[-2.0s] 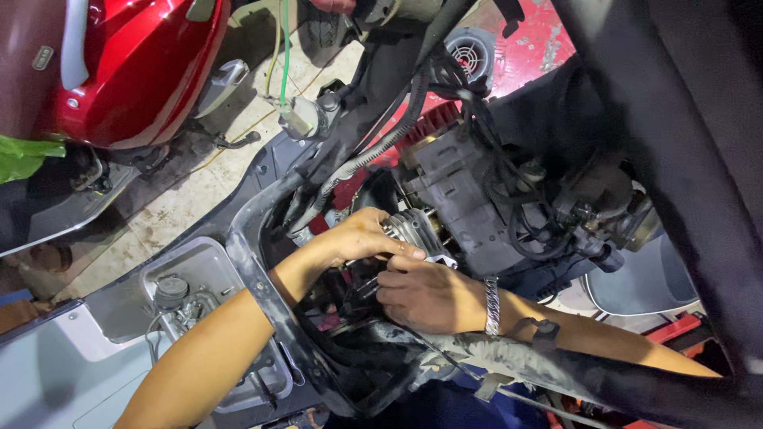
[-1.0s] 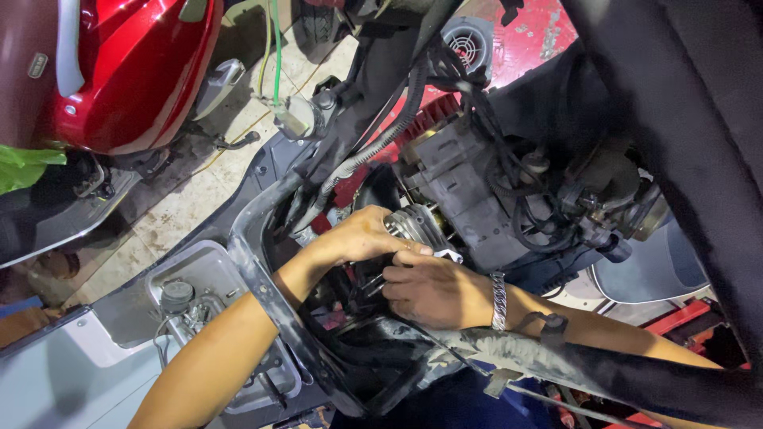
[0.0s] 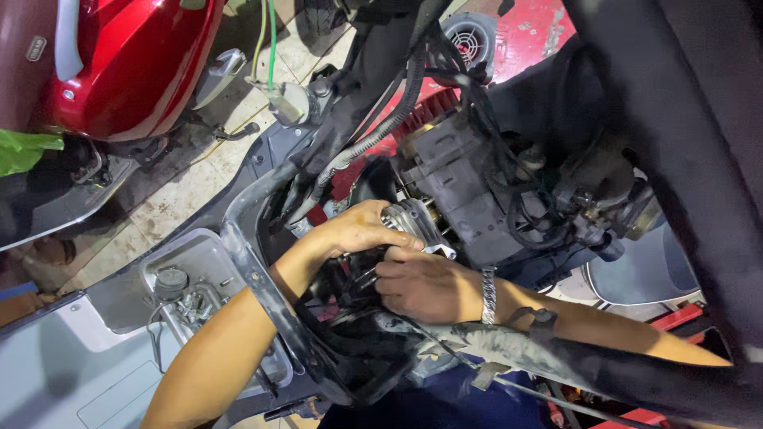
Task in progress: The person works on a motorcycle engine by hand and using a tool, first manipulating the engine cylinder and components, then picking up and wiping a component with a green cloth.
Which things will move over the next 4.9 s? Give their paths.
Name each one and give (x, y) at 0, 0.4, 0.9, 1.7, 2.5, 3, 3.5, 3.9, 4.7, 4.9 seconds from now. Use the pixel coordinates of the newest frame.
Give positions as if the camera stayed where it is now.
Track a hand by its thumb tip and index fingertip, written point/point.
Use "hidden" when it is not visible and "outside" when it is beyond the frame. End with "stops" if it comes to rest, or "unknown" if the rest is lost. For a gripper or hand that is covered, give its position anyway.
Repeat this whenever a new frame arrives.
silver finned engine cylinder: (415, 228) (420, 231) (413, 230) (405, 228) (389, 234) (388, 248) (386, 256) (390, 282) (402, 243) (405, 246)
dark metal timing chain: (368, 278) (368, 278) (363, 275) (362, 272) hidden hidden (368, 301) (390, 287) (378, 273) (378, 273)
red flywheel fan: (428, 113) (428, 113) (434, 106) (438, 100) (436, 98) (426, 116) stops
left hand: (412, 246)/(412, 236) (411, 237)/(385, 206) (404, 119)/(403, 119) (425, 100)/(417, 112) (438, 105)/(441, 100) (336, 289)/(330, 261) (368, 321)/(358, 313) (370, 317)/(374, 298) (403, 239)/(395, 232) (404, 245)/(400, 244)
right hand: (403, 311)/(401, 306) (403, 312)/(401, 305) (401, 308)/(398, 300) (389, 312)/(380, 301) (380, 311)/(381, 300) (380, 314)/(379, 304) (383, 324)/(386, 312) (405, 264)/(403, 254) (442, 272)/(426, 192) (445, 264)/(428, 195)

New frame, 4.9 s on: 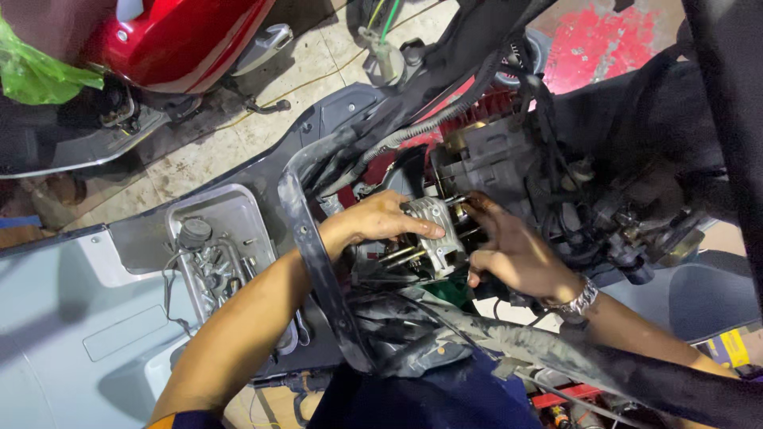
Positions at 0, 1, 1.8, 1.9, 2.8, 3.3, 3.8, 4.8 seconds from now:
red flywheel fan: (479, 113) (490, 99) (489, 89) (490, 87) (484, 104) stops
left hand: (435, 234)/(428, 234) (467, 102)/(468, 79) (489, 101)/(486, 99) (496, 98)/(485, 107) (463, 116)/(459, 102) (416, 247)/(411, 250) (425, 246)/(427, 233) (432, 247)/(433, 231)
right hand: (474, 259)/(468, 190) (478, 243)/(466, 200) (474, 243)/(465, 199) (477, 241)/(464, 200) (479, 249)/(469, 207) (464, 267)/(455, 201) (466, 257)/(454, 209) (454, 239)/(449, 208)

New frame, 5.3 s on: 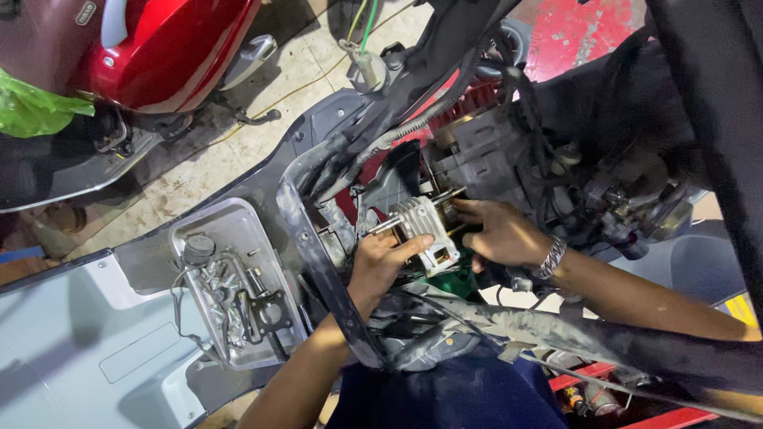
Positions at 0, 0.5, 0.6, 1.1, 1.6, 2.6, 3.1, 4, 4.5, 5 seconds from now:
left hand: (426, 244)/(425, 238) (424, 244)/(422, 237) (422, 244)/(421, 238) (423, 238)/(424, 225) (425, 237)/(426, 224) (429, 240)/(429, 223) (432, 242)/(428, 238) (428, 246)/(423, 245) (417, 240)/(421, 231) (438, 203)/(420, 193)
right hand: (467, 242)/(454, 204) (448, 222)/(440, 216) (446, 208)/(439, 214) (448, 201)/(436, 208) (449, 201)/(437, 208) (444, 204)/(445, 208) (452, 207)/(448, 209) (454, 206)/(439, 212) (459, 199)/(453, 199) (466, 227)/(461, 207)

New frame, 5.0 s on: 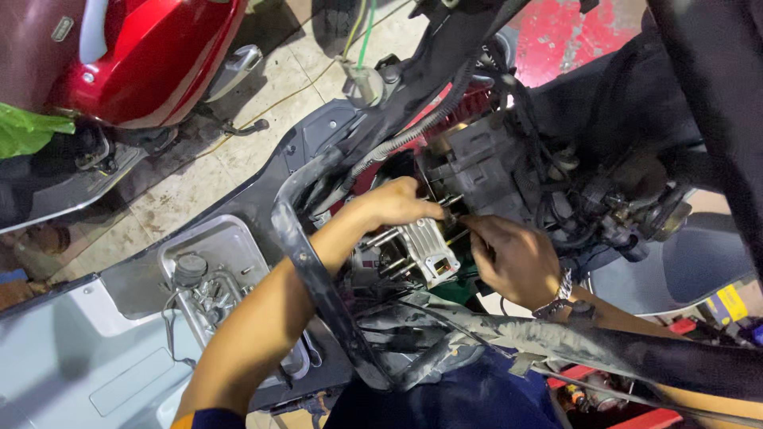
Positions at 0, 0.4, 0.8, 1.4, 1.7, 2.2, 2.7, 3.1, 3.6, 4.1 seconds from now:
left hand: (441, 214)/(421, 204) (452, 218)/(442, 212) (452, 218)/(445, 217) (457, 218)/(449, 207) (425, 231)/(411, 227) (413, 244)/(419, 238) (421, 246)/(411, 240) (396, 243)/(378, 212) (394, 294)/(391, 282) (398, 299)/(385, 283)
right hand: (473, 239)/(467, 218) (478, 235)/(473, 218) (474, 238)/(470, 218) (463, 259)/(456, 225) (462, 260)/(448, 239) (466, 269)/(458, 226) (471, 271)/(441, 231) (481, 259)/(466, 228) (538, 251)/(527, 226) (540, 264)/(530, 238)

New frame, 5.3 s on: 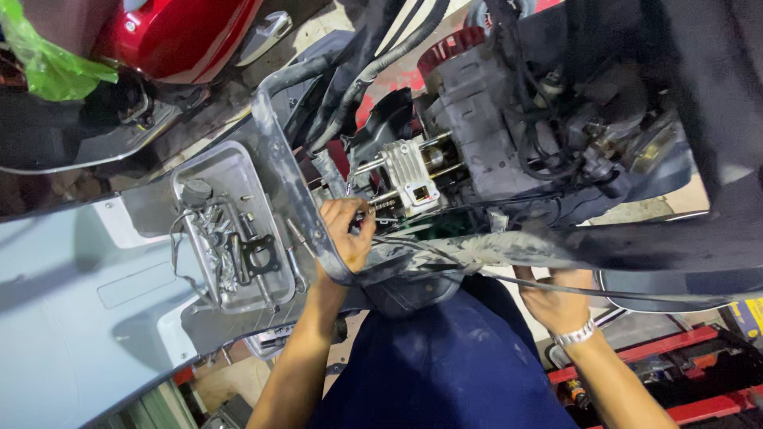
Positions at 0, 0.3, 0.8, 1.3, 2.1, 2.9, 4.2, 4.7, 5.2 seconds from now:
dark metal timing chain: (380, 207) (382, 207) (379, 205) (375, 207) (376, 210) (393, 210) (409, 207) (395, 211) (389, 212)
left hand: (371, 214)/(366, 205) (370, 216)/(363, 208) (370, 214)/(358, 204) (364, 220)/(360, 202) (364, 224)/(360, 215) (394, 215)/(381, 216) (404, 211)/(406, 212) (386, 223)/(390, 213) (380, 223)/(381, 223)
right hand: (523, 256)/(525, 239) (518, 235)/(524, 216) (456, 194)/(440, 169) (462, 191)/(467, 179) (460, 191)/(460, 174) (459, 194)/(459, 172) (463, 190)/(464, 174) (464, 191)/(461, 171) (467, 193)/(459, 169)

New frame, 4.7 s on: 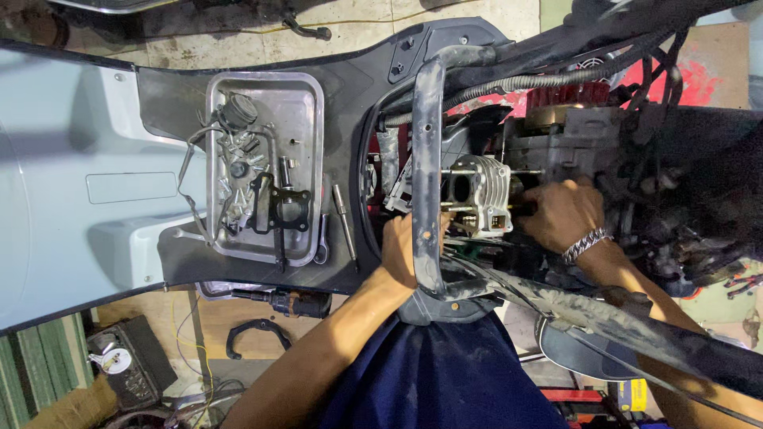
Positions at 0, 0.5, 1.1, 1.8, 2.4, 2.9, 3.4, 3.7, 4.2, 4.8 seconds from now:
dark metal timing chain: (455, 218) (453, 219) (458, 218) (455, 213) (455, 212) (458, 212) (438, 209) (437, 212) (442, 209) (451, 209)
left hand: (441, 227)/(448, 218) (440, 227)/(439, 226) (443, 226)/(439, 212) (447, 225)/(440, 213) (453, 221)/(438, 206) (450, 221)/(436, 204) (448, 215)/(431, 206) (454, 212)/(439, 198) (456, 212)/(442, 199) (467, 216)/(453, 204)

